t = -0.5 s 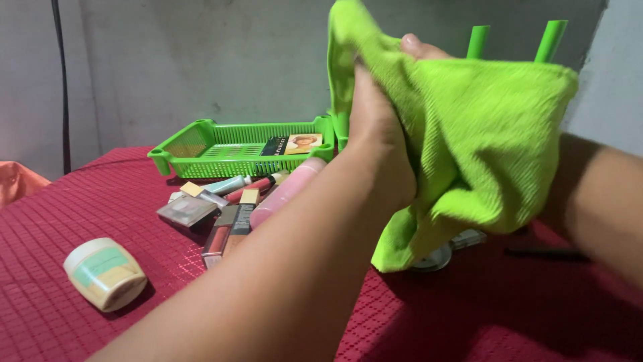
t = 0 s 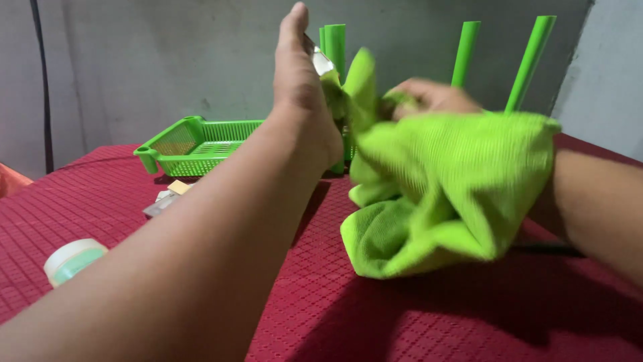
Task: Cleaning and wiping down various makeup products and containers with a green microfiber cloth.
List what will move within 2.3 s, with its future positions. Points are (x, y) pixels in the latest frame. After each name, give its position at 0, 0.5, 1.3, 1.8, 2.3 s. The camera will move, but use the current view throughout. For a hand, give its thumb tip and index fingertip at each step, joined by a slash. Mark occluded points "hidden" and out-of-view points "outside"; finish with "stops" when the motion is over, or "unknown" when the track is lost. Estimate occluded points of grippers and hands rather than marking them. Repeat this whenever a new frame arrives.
green microfiber cloth: (442, 181) (424, 185) (429, 196) (442, 178) (410, 195)
small shiny flat makeup package: (325, 72) (343, 85) (373, 108) (399, 145) (367, 161)
left hand: (305, 9)/(354, 45) (314, 25)/(360, 50) (333, 27)/(354, 50) (361, 69)/(334, 95) (336, 110)/(361, 104)
right hand: (405, 107)/(395, 96) (369, 80)/(346, 73) (385, 99)/(379, 87) (382, 101)/(367, 93) (366, 122)/(359, 111)

